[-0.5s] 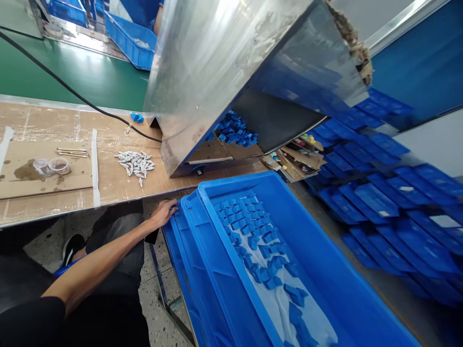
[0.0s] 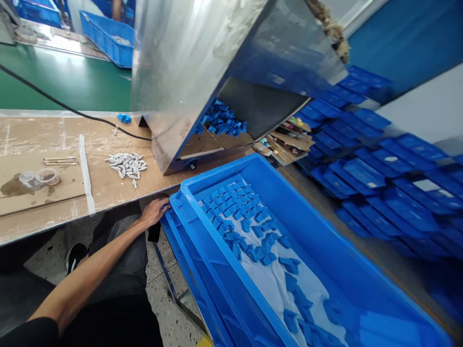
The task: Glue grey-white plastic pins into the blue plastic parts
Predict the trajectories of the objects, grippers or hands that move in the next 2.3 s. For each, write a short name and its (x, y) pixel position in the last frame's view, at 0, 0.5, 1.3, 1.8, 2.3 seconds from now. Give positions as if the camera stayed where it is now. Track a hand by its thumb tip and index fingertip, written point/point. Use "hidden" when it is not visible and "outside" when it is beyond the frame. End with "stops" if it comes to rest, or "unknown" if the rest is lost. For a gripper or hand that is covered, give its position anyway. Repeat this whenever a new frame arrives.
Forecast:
blue tray holding blue parts: (279, 255) (279, 255) (295, 274) (289, 273) (272, 284)
blue plastic tray: (206, 265) (206, 265) (211, 272) (209, 277) (199, 287)
blue tray with white liner: (188, 275) (215, 297) (219, 299) (221, 306) hidden
left hand: (171, 207)/(171, 206) (172, 201)/(172, 198) (173, 197)/(173, 190) (172, 198)/(171, 194) (162, 196)/(160, 189)

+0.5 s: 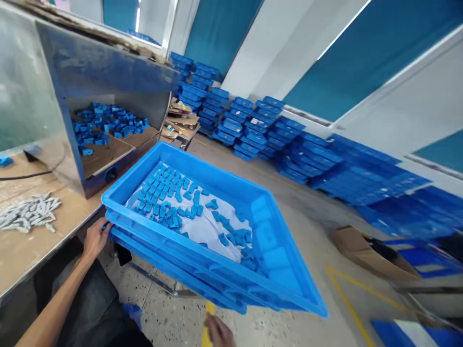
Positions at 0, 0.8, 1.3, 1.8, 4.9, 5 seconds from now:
blue tray holding blue parts: (206, 222) (214, 216) (214, 218) (209, 232) (50, 208) (50, 208)
blue plastic tray: (184, 258) (180, 254) (178, 260) (172, 275) (47, 242) (47, 242)
blue tray with white liner: (174, 274) (182, 272) (184, 276) hidden (75, 255) (75, 255)
left hand: (112, 222)/(113, 219) (111, 218)/(110, 211) (110, 220)/(108, 217) (99, 225)/(96, 219) (19, 342)/(39, 326) (20, 343)/(38, 327)
right hand: (198, 308)/(196, 324) (178, 239)/(158, 245) (176, 242)/(155, 247) (163, 250)/(141, 257) (119, 232)/(120, 232) (119, 232)/(120, 232)

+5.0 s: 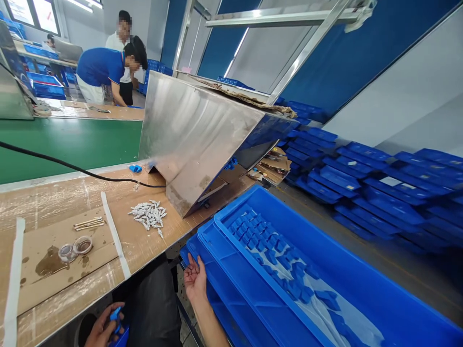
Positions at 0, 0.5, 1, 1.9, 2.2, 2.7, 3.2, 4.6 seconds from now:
small blue plastic part: (116, 315) (115, 315) (119, 311) (106, 294) (96, 301) (86, 317) (77, 334) (64, 312)
grey-white plastic pin: (161, 232) (161, 232) (162, 235) (153, 249) (146, 247) (129, 236) (138, 244) (93, 243)
left hand: (118, 311)/(122, 304) (118, 314)/(122, 302) (118, 321)/(122, 298) (102, 306)/(107, 285) (93, 309)/(102, 292) (76, 314)/(89, 306) (68, 334)/(94, 311) (56, 309)/(74, 300)
right hand: (196, 257)/(195, 256) (190, 264)/(185, 263) (157, 238)/(158, 230) (144, 252)/(147, 246) (134, 248)/(140, 247) (116, 244)/(119, 237) (127, 248)/(129, 240) (73, 253)/(69, 250)

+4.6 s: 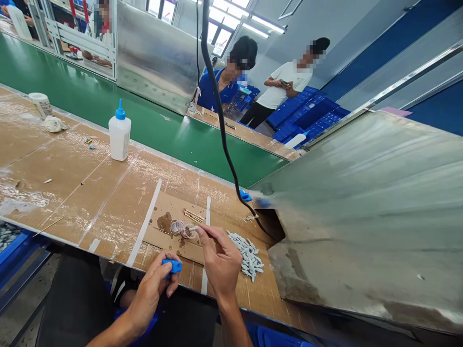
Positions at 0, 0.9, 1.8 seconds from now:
small blue plastic part: (172, 266) (180, 270) (174, 283)
grey-white plastic pin: (194, 228) (196, 274) (190, 291)
left hand: (171, 260)/(178, 264) (180, 269)/(185, 270) (175, 284)/(177, 276)
right hand: (199, 232)/(196, 226) (201, 280)/(201, 275) (194, 300)/(197, 293)

